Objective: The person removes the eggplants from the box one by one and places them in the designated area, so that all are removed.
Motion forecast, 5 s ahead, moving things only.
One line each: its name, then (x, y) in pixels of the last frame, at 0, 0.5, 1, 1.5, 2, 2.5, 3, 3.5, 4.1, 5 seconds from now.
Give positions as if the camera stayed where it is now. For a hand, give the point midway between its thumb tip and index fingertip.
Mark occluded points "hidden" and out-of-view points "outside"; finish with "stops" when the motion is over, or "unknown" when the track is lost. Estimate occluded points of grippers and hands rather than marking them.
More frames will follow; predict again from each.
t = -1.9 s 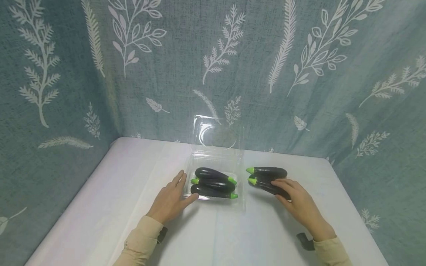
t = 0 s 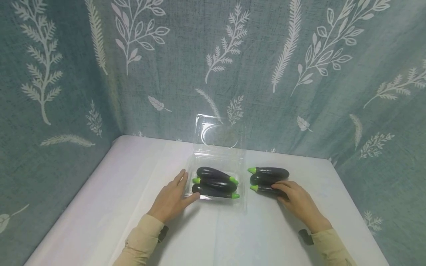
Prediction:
dark purple eggplant with green stem: (272, 191) (272, 191) (272, 190) (273, 191) (282, 194) stops
right hand: (270, 191) (270, 190) (270, 190) (270, 189) (269, 188) (270, 186) (258, 181) (247, 177) (234, 170) (216, 156)

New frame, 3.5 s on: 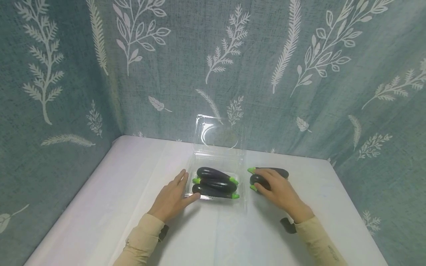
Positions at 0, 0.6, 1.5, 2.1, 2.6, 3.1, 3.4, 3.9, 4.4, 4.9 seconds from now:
right hand: (248, 178) (234, 170) (216, 156) (209, 166) (205, 168) (203, 172) (203, 172) (203, 171) (203, 168) (203, 166)

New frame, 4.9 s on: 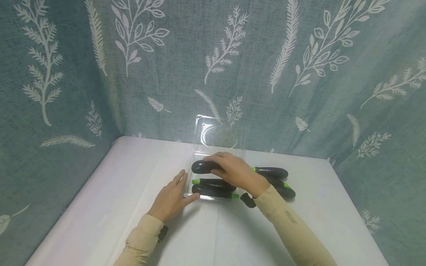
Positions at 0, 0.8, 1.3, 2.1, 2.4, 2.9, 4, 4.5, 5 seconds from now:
dark purple eggplant with green stem: (210, 167) (235, 164) (257, 171) (274, 184) (274, 190) (274, 196) (275, 200) (275, 201) (270, 203)
right hand: (203, 166) (226, 164) (247, 170) (266, 185) (265, 189) (263, 193) (265, 197) (265, 196) (268, 193)

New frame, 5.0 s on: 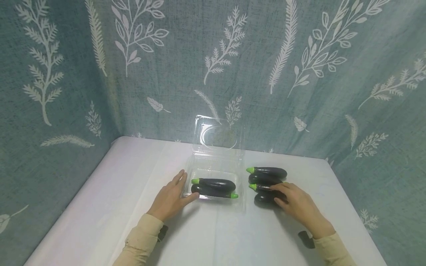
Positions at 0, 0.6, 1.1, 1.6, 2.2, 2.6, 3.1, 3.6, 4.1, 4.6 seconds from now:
right hand: (267, 193) (265, 186) (257, 182) (246, 180) (229, 179) (223, 177) (217, 179) (211, 180) (210, 181) (210, 177)

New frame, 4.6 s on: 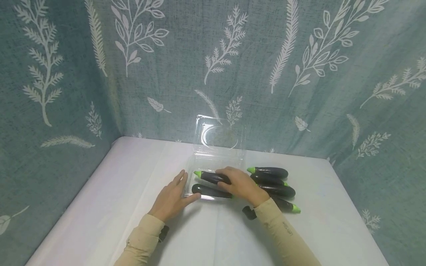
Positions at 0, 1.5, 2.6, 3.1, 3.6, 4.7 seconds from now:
dark purple eggplant with green stem: (216, 178) (256, 176) (279, 210) (281, 215) (281, 214) (296, 216)
right hand: (211, 178) (254, 178) (276, 208) (277, 214) (277, 213) (273, 201)

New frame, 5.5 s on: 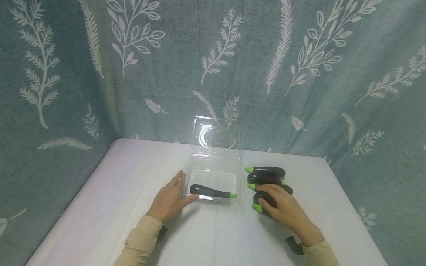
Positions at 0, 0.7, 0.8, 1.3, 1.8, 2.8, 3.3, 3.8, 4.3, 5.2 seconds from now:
dark purple eggplant with green stem: (211, 192) (211, 192) (211, 192) (211, 192) (211, 192) (207, 191) (207, 190) (208, 187) (210, 182) (216, 175)
right hand: (252, 194) (235, 191) (233, 190) (218, 185) (209, 182) (200, 185) (198, 188) (198, 185) (199, 179) (206, 173)

